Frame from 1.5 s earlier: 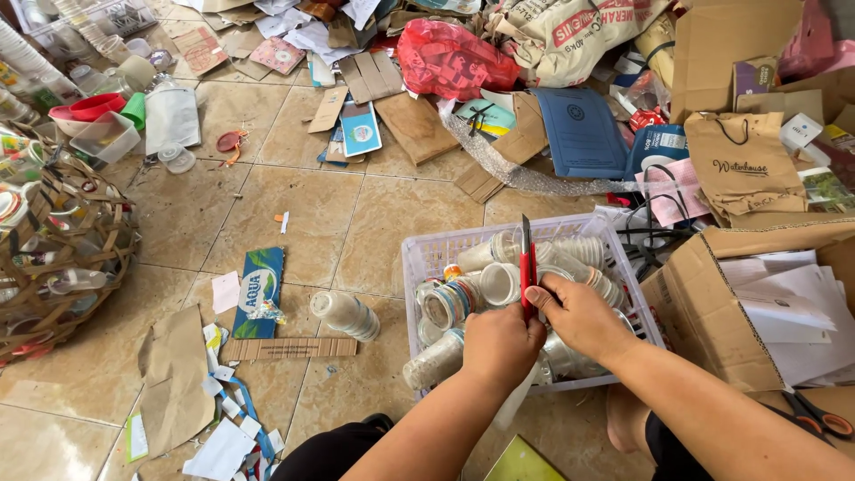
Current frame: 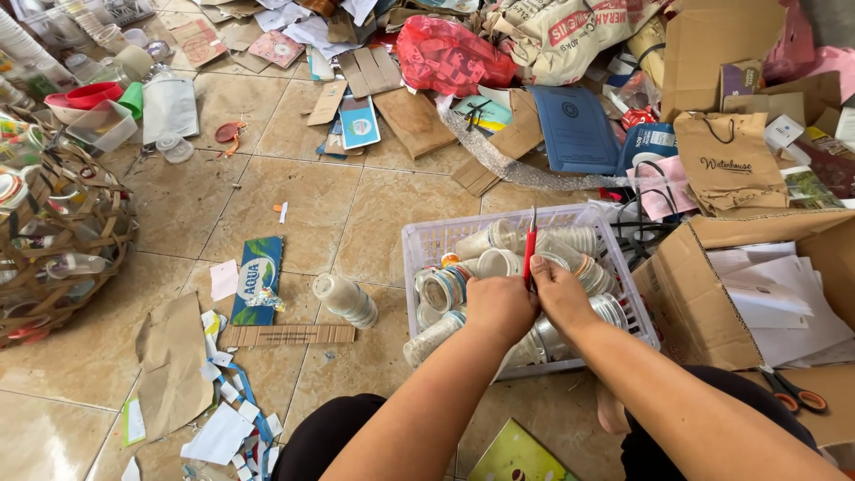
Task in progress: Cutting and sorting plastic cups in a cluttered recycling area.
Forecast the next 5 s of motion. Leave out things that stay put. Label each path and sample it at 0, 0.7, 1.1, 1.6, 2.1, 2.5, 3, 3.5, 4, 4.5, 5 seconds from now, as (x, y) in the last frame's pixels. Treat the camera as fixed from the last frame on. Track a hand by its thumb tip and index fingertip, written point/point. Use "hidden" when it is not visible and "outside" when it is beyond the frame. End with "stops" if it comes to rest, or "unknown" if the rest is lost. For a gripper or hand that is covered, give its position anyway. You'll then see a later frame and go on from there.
red utility knife: (530, 257) (542, 255) (556, 253) (550, 261) (546, 271) (553, 262) (549, 270) (537, 268) (533, 267) (564, 300) (542, 279)
clear plastic cup: hidden (504, 355) (513, 360) (531, 364) (529, 354) (518, 364) (528, 364) (521, 362) (516, 366) (510, 395) (514, 383)
left hand: (533, 292)/(519, 302) (560, 299)/(537, 293) (570, 298)/(543, 295) (565, 284)/(567, 297) (555, 271)/(567, 308) (566, 293)/(547, 301) (556, 277)/(556, 311) (541, 273)/(549, 307) (533, 276)/(549, 308) (554, 314)/(558, 353) (534, 294)/(552, 328)
right hand: (536, 256)/(523, 277) (556, 247)/(537, 260) (563, 238)/(550, 259) (563, 244)/(555, 269) (554, 245)/(550, 274) (562, 246)/(551, 264) (558, 247)/(551, 271) (546, 255)/(546, 269) (541, 266)/(544, 262) (586, 227)/(568, 229) (583, 231)/(563, 234)

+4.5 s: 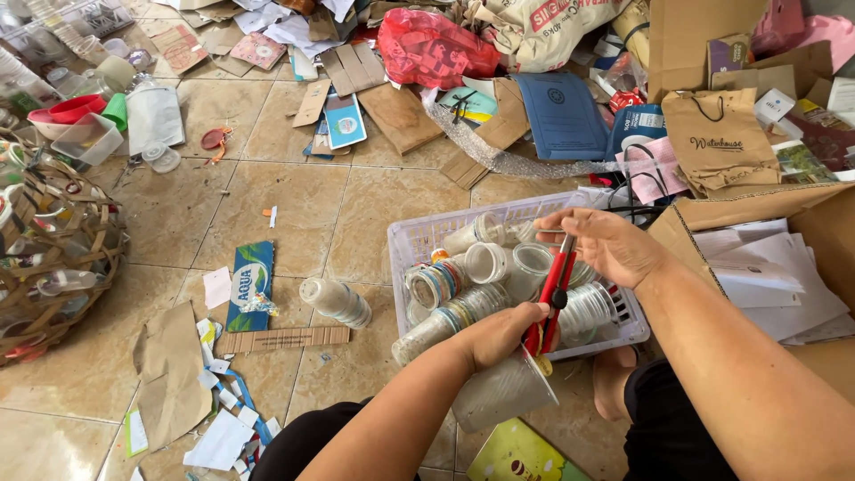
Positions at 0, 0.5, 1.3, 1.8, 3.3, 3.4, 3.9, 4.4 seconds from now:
red utility knife: (553, 293) (530, 272) (520, 258) (519, 257) (520, 246) (528, 241) (544, 291) (568, 276)
clear plastic cup: (502, 391) (506, 379) (503, 376) (496, 373) (495, 368) (503, 365) (491, 320) (481, 279)
left hand: (543, 307)/(550, 346) (522, 287)/(542, 321) (528, 288)/(532, 315) (525, 291)/(524, 308) (522, 287)/(513, 296) (530, 285)/(522, 295) (503, 263)/(490, 277) (509, 319)/(473, 234)
right hand: (572, 216)/(554, 220) (570, 221)/(551, 225) (530, 254)/(511, 265) (517, 265)/(526, 249) (526, 243)/(526, 248) (520, 248)/(514, 245) (531, 284)/(526, 285) (556, 282)/(537, 259)

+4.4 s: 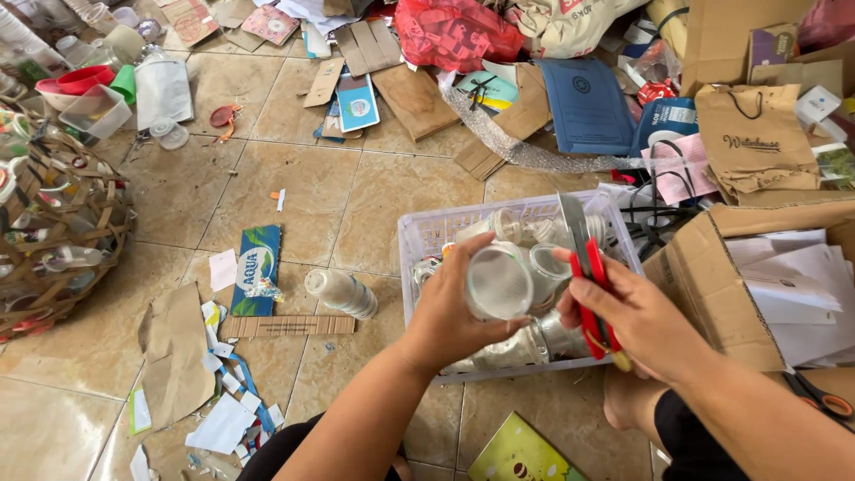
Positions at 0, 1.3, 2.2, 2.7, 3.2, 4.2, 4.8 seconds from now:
red utility knife: (592, 283) (571, 328) (580, 331) (582, 330) (577, 328) (570, 330) (567, 331)
clear plastic cup: (498, 283) (498, 303) (496, 316) (491, 318) (493, 312) (500, 316) (500, 318)
left hand: (526, 328)/(493, 235) (512, 332)/(507, 261) (513, 364)/(500, 283) (507, 364)/(504, 294) (511, 353)/(511, 269) (522, 357)/(505, 282) (521, 358)/(508, 287)
right hand: (578, 289)/(558, 262) (554, 341)/(535, 308) (561, 338)/(540, 318) (557, 340)/(538, 317) (548, 338)/(533, 311) (543, 341)/(524, 311) (544, 342)/(521, 310)

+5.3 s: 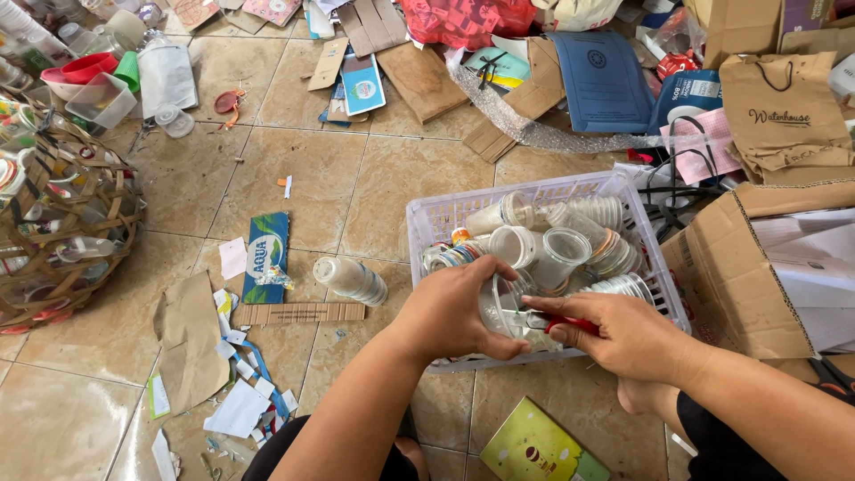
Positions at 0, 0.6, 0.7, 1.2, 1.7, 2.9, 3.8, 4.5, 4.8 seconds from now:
red utility knife: (574, 325) (554, 304) (554, 301) (607, 301) (576, 304) (577, 299) (573, 315) (564, 307) (562, 295)
clear plastic cup: (501, 306) (509, 291) (509, 286) (513, 286) (508, 283) (506, 281) (514, 300) stops
left hand: (523, 352)/(506, 280) (537, 327)/(504, 257) (542, 321)/(501, 251) (538, 327)/(508, 250) (537, 320)/(498, 246) (535, 321)/(507, 246) (537, 342)/(519, 261) (538, 346)/(522, 264) (540, 345)/(516, 273)
right hand: (547, 337)/(522, 295) (551, 316)/(527, 279) (553, 311)/(530, 275) (578, 284)/(557, 253) (556, 311)/(531, 275) (563, 312)/(537, 274) (549, 327)/(524, 275) (552, 314)/(527, 282) (556, 297)/(534, 268)

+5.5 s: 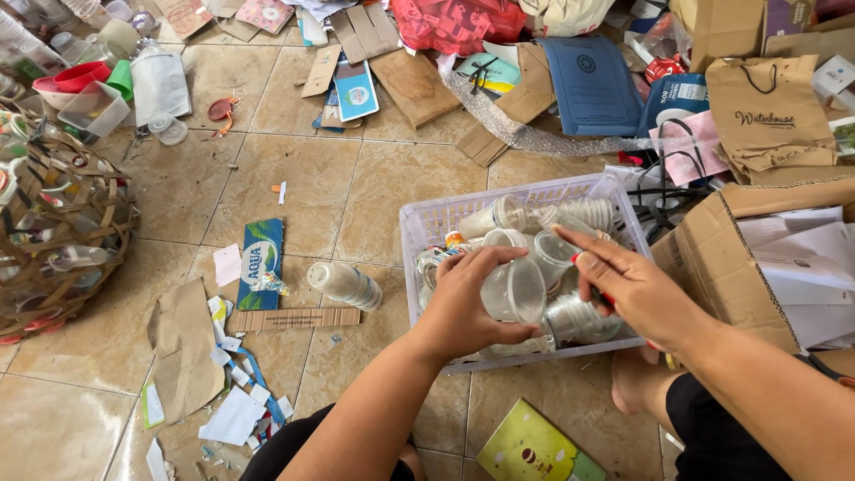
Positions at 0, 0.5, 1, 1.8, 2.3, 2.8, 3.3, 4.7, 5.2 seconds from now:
red utility knife: (604, 294) (603, 311) (579, 277) (560, 288) (554, 275) (547, 272) (554, 279) (548, 275) (546, 278)
clear plastic cup: (513, 291) (495, 264) (506, 269) (513, 283) (506, 276) (504, 274) (505, 272) (497, 265) (498, 267)
left hand: (535, 337)/(521, 253) (532, 308)/(481, 228) (531, 306)/(489, 231) (505, 274)/(489, 248) (511, 271)/(480, 247) (510, 267)/(475, 246) (510, 269)/(476, 245) (524, 279)/(485, 230) (527, 281)/(490, 239)
right hand: (580, 261)/(554, 236) (575, 279)/(547, 255) (572, 278)/(548, 244) (548, 300)/(536, 246) (548, 277)/(530, 238) (545, 275)/(526, 237) (549, 269)/(525, 234) (546, 273)/(523, 236) (542, 266)/(519, 236)

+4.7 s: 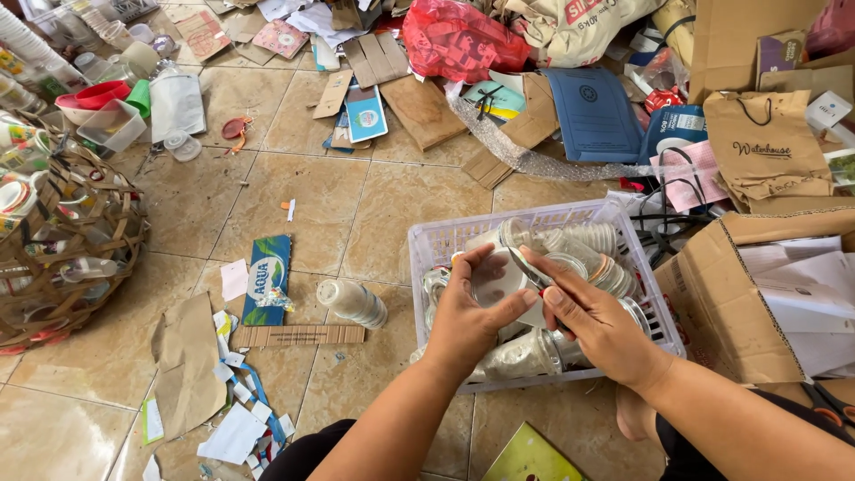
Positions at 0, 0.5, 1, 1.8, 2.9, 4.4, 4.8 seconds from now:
red utility knife: (553, 294) (551, 297) (562, 302) (558, 299) (556, 305) (555, 302) (563, 314)
clear plastic cup: (504, 283) (505, 285) (525, 309) (520, 304) (508, 288) (515, 309) (511, 302)
left hand: (530, 298)/(492, 249) (533, 299)/(497, 257) (512, 295)/(504, 254) (510, 297)/(492, 256) (521, 297)/(484, 256) (505, 300)/(501, 258) (513, 306)/(491, 257)

